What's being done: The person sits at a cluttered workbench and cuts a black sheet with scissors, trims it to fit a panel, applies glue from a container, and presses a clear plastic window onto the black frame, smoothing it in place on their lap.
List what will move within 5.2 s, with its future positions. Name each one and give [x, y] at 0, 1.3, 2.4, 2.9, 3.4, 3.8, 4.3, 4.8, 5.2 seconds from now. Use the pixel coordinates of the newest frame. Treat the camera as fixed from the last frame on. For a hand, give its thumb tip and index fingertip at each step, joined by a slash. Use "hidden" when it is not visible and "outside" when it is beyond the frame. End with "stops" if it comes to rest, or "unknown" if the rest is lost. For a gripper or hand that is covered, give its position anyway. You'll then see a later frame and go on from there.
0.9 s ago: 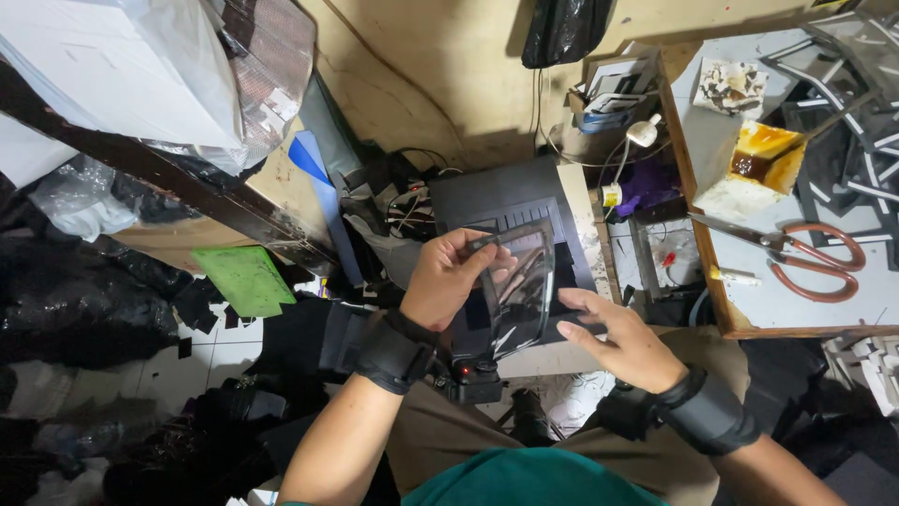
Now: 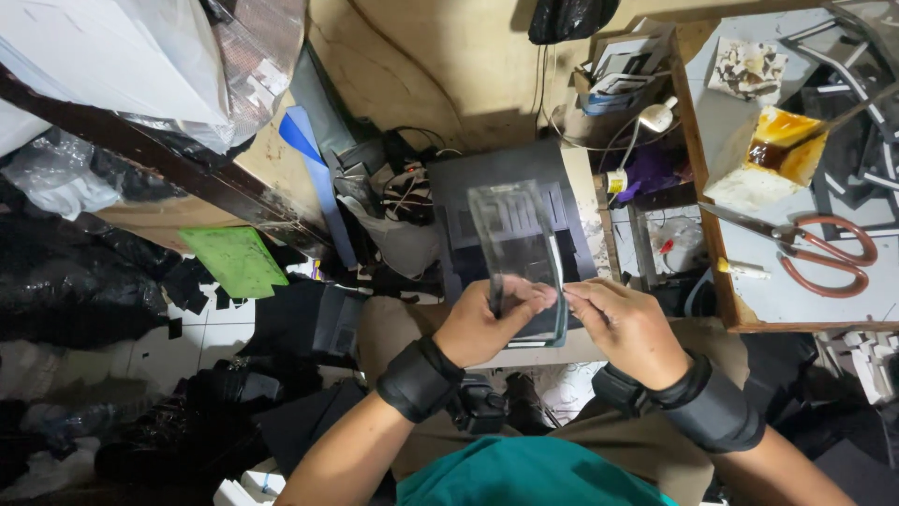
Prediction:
clear plastic window with dark edges: [517, 263] [526, 261] [513, 248] [510, 244] [512, 249] [513, 252] [514, 253] [514, 257] [505, 257]
thin white tape backing strip: [556, 264] [587, 287] [557, 293] [570, 312] [572, 315] [580, 318] [560, 306] [577, 320] [608, 318]
left hand: [548, 305]/[547, 298] [508, 281]/[512, 282] [536, 306]/[533, 242] [542, 306]/[544, 244] [546, 306]/[554, 274] [541, 307]/[541, 250] [544, 305]/[541, 247] [546, 304]/[543, 245] [527, 300]/[526, 243]
right hand: [569, 298]/[560, 292] [608, 310]/[606, 302] [567, 305]/[568, 292] [562, 307]/[558, 309] [561, 311]/[561, 313] [565, 307]/[562, 309] [563, 312]/[559, 310] [568, 312]/[561, 310] [630, 309]/[621, 320]

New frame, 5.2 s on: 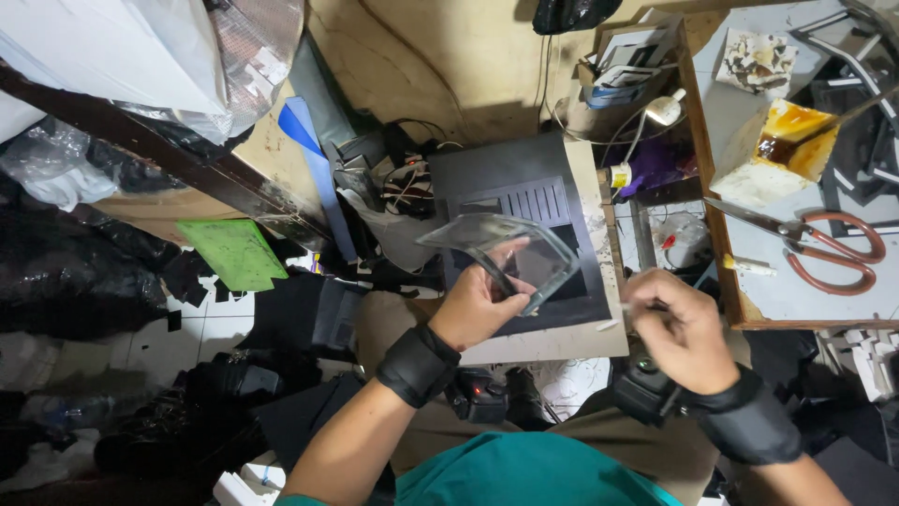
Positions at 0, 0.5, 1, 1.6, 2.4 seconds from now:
clear plastic window with dark edges: [508, 253] [528, 257] [626, 251] [629, 263] [554, 307]
left hand: [530, 297]/[530, 239] [583, 303]/[578, 247] [530, 325]/[527, 298] [444, 259]/[418, 235] [482, 321]/[487, 283]
right hand: [635, 307]/[626, 318] [591, 319]/[587, 275] [697, 264]/[705, 265] [708, 281]/[726, 272] [634, 325]/[632, 317]

